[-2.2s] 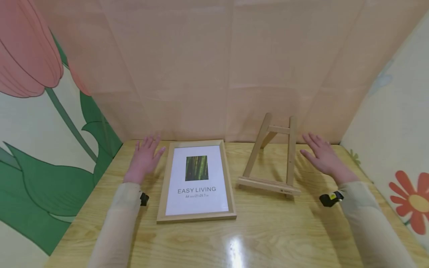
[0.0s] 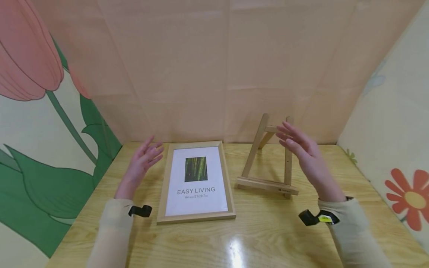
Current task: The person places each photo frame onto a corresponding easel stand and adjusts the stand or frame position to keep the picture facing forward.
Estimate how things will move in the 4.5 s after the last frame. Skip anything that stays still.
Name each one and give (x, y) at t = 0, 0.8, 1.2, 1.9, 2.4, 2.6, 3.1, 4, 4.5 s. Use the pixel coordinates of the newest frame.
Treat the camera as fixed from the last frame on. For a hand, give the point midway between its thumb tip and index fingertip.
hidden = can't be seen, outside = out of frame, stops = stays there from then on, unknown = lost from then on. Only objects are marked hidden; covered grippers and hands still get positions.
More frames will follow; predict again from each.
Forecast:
left hand: (162, 142) (163, 149) (162, 152) (162, 158) (164, 161) (166, 161) (167, 162) (168, 166) (167, 167)
right hand: (294, 132) (257, 149) (246, 153) (241, 154) (238, 153) (238, 154) (236, 155) (233, 158) (233, 156)

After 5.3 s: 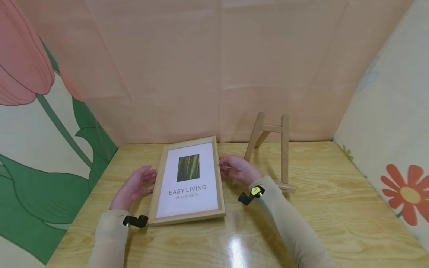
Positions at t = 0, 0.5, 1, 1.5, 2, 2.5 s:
wooden photo frame with bamboo print: (188, 180) (187, 179) (187, 178) (188, 178) (188, 176) (193, 169)
right hand: (225, 161) (224, 161) (224, 160) (226, 159) (227, 159) (235, 152)

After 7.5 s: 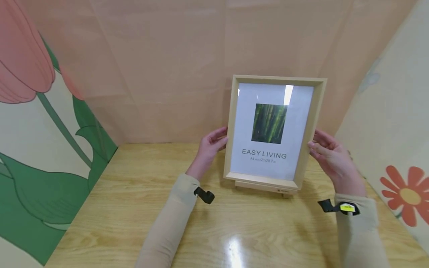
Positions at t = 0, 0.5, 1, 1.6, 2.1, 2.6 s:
left hand: (235, 134) (232, 151) (235, 166) stops
right hand: (319, 137) (320, 155) (309, 175) stops

